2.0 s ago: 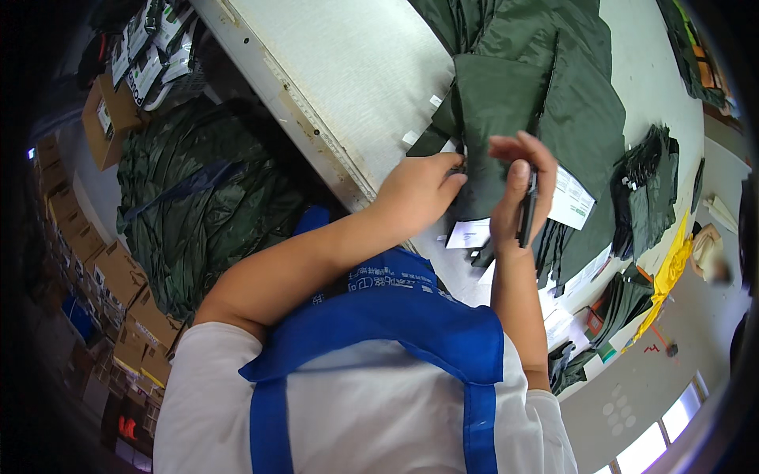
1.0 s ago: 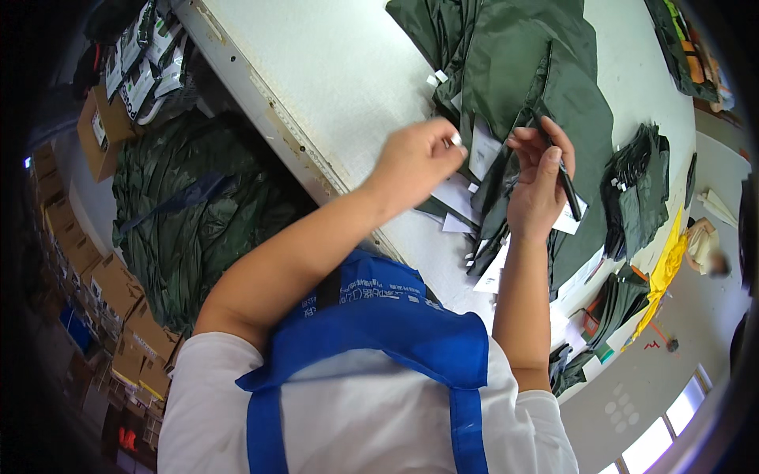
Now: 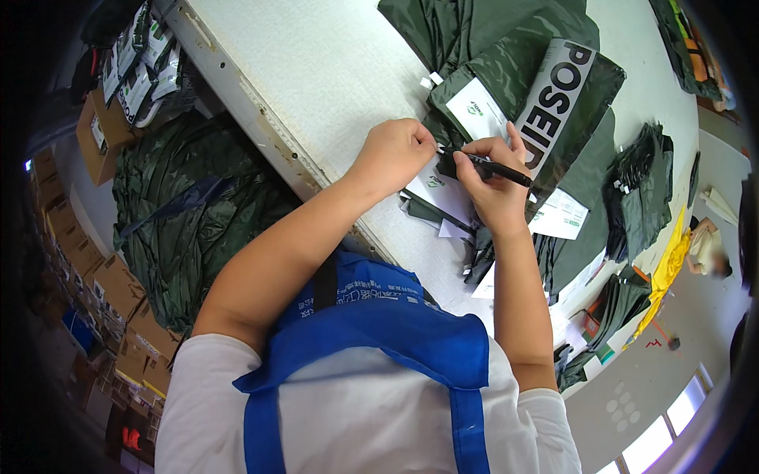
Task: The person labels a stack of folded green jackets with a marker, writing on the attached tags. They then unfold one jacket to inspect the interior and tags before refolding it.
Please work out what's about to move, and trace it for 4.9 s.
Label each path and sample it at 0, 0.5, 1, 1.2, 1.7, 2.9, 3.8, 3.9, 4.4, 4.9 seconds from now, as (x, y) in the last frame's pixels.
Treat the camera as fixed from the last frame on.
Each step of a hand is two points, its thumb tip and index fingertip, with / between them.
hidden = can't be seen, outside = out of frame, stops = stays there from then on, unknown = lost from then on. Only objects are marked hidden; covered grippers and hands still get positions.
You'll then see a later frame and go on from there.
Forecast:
black marker pen: (490, 167) (504, 170) (490, 166) (514, 169) (542, 130) (491, 98) (505, 106) (497, 105) (491, 109) (550, 121)
stack of folded green jackets with white tags: (516, 113) (516, 112) (515, 112) (517, 112) (511, 104) (511, 98) stops
left hand: (430, 143)/(426, 146) (429, 143)/(427, 146) (428, 143)/(427, 149) (432, 148)/(429, 151) (446, 92)/(431, 83) (447, 79)/(449, 84) (425, 89)/(422, 94) (427, 85)/(426, 95) (423, 88)/(425, 98) (447, 114)/(437, 114)
right hand: (459, 158)/(466, 158) (466, 156)/(476, 159) (461, 157)/(469, 159) (477, 147)/(484, 145) (514, 100)/(507, 84) (477, 77)/(479, 60) (482, 98)/(484, 100) (472, 98)/(476, 100) (465, 99)/(469, 99) (537, 95)/(527, 80)

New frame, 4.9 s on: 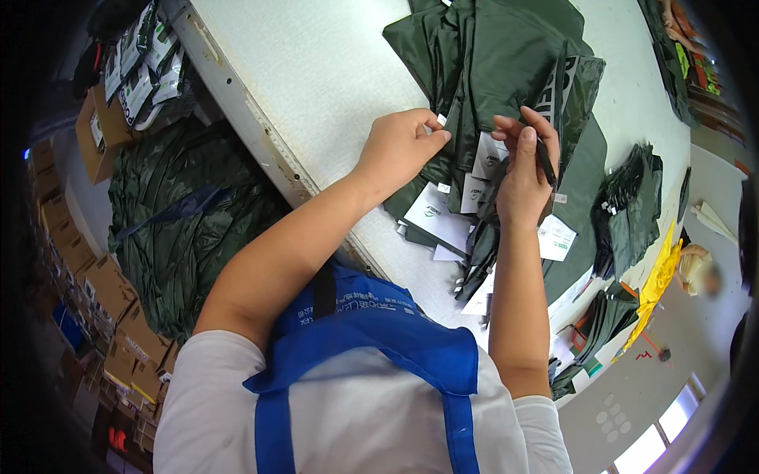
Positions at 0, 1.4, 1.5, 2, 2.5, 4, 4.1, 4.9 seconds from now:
black marker pen: (541, 152) (553, 158) (555, 164) (518, 177) (515, 175) (443, 220) (439, 218) (446, 204)
stack of folded green jackets with white tags: (504, 128) (512, 139) (509, 140) (508, 140) (507, 141) (500, 154) stops
left hand: (443, 141)/(433, 140) (498, 154)/(484, 156) (483, 158)/(470, 155) (456, 145)/(462, 148) (447, 145)/(455, 144) (383, 187)/(382, 189) (382, 186)/(384, 188) (399, 210)/(404, 200)
right hand: (530, 128)/(521, 112) (532, 146)/(539, 127) (533, 143)/(534, 118) (495, 164)/(498, 163) (489, 162)/(493, 162) (412, 203)/(423, 203) (408, 202)/(420, 202) (420, 189)/(422, 163)

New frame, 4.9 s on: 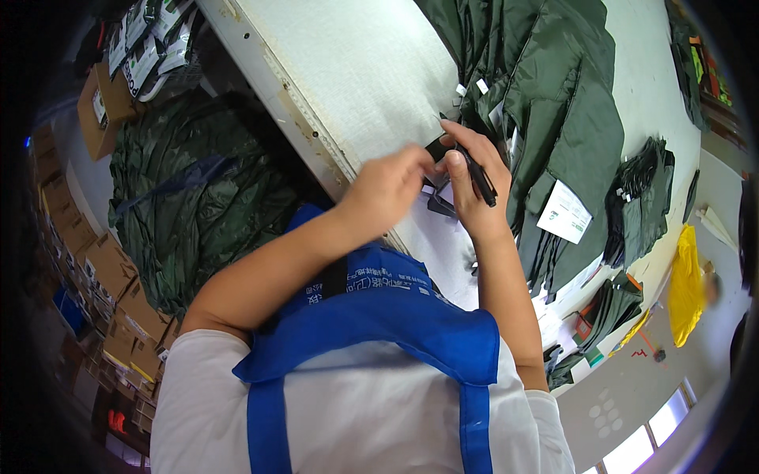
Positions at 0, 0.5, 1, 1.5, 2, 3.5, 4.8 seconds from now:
black marker pen: (473, 168) (459, 176) (495, 178) (470, 268) (472, 258) (484, 245) (485, 212)
stack of folded green jackets with white tags: (530, 124) (526, 127) (530, 127) (531, 132) (537, 140) (536, 143) (528, 138)
left hand: (422, 173)/(427, 164) (410, 148)/(408, 155) (416, 153)/(414, 154) (449, 176)/(423, 157) (428, 173)/(419, 168) (423, 174)/(412, 171) (425, 178)/(413, 170)
right hand: (448, 151)/(449, 126) (439, 163)/(447, 165) (471, 161)/(476, 151) (444, 251)/(442, 230) (450, 236)/(452, 221) (462, 223)/(466, 216) (462, 195)/(471, 192)

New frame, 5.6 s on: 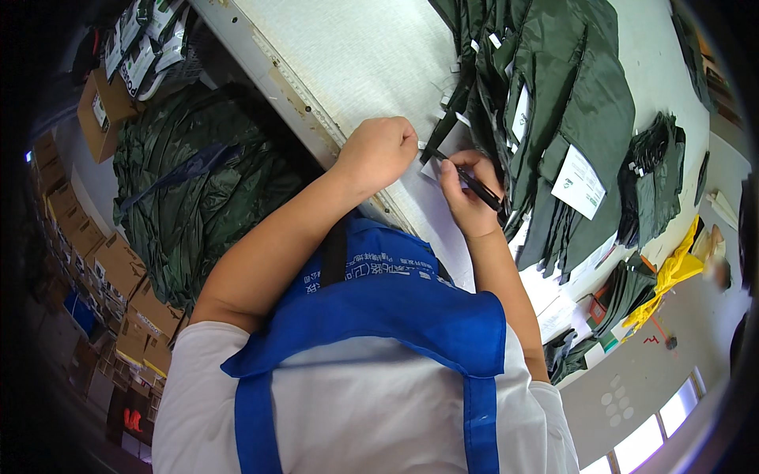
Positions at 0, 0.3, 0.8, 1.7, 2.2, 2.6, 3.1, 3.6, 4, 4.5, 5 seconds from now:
black marker pen: (470, 181) (512, 183) (517, 243) (556, 161) (544, 166) (523, 160) (537, 173) (490, 155) (493, 156) (468, 182) (544, 144)
stack of folded green jackets with white tags: (536, 104) (539, 101) (550, 86) (549, 92) (555, 93) (555, 93) (551, 94) (544, 94) stops
left hand: (411, 139)/(407, 140) (445, 132)/(447, 123) (519, 87)/(495, 108) (491, 147)/(512, 122) (464, 137)/(485, 111) (454, 145)/(476, 128) (432, 146)/(424, 120) (430, 115)/(427, 118) (431, 119)/(425, 122) (409, 140)/(405, 141) (443, 148)/(429, 144)
right hand: (439, 166)/(452, 163) (497, 172)/(506, 149) (509, 252)/(472, 221) (541, 139)/(545, 119) (518, 140)/(524, 141) (500, 138)/(507, 141) (507, 144)/(515, 145) (460, 133)/(471, 135) (462, 132)/(474, 132) (440, 165)/(451, 165) (525, 117)/(522, 100)

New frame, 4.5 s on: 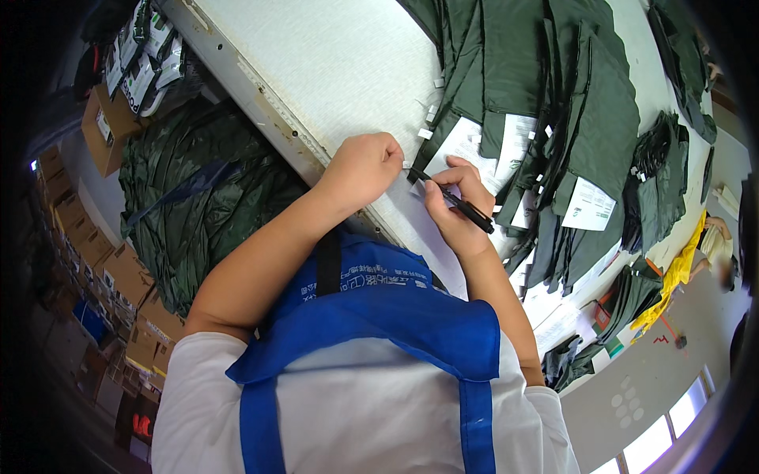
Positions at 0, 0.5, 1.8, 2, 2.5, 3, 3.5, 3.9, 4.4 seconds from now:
black marker pen: (455, 200) (531, 160) (514, 180) (539, 167) (544, 151) (490, 197) (493, 199) (474, 201) (482, 204)
left hand: (398, 158)/(394, 159) (430, 166)/(417, 162) (428, 153)/(432, 138) (439, 168)/(453, 143) (431, 144)/(444, 126) (424, 183)/(443, 167) (421, 175)/(426, 159) (412, 190)/(427, 177) (413, 190)/(426, 175)
right hand: (427, 184)/(438, 184) (509, 133)/(508, 114) (486, 155)/(494, 128) (520, 131)/(523, 108) (507, 124)/(505, 118) (467, 182)/(479, 180) (468, 182)/(480, 182) (451, 188)/(463, 188) (454, 183)/(463, 183)

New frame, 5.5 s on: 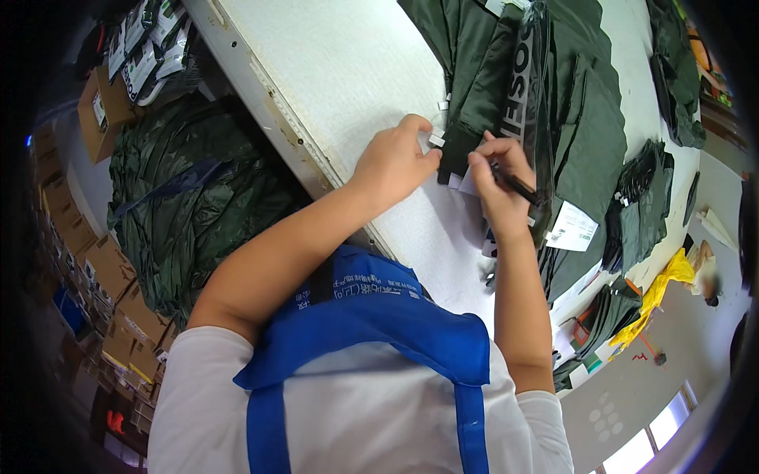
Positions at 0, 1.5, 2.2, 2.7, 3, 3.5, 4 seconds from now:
black marker pen: (512, 181) (485, 167) (519, 173) (554, 189) (532, 167) (473, 189) (505, 181)
left hand: (435, 160)/(430, 151) (424, 130)/(422, 131) (435, 128)/(436, 129) (486, 190)/(504, 175) (452, 198)/(472, 183) (413, 188)/(431, 170) (427, 166)/(433, 145)
right hand: (472, 155)/(478, 153) (455, 146)/(466, 146) (488, 141)/(495, 138) (546, 162)/(527, 118) (493, 136)/(489, 132) (451, 176)/(463, 177) (474, 163)/(484, 162)

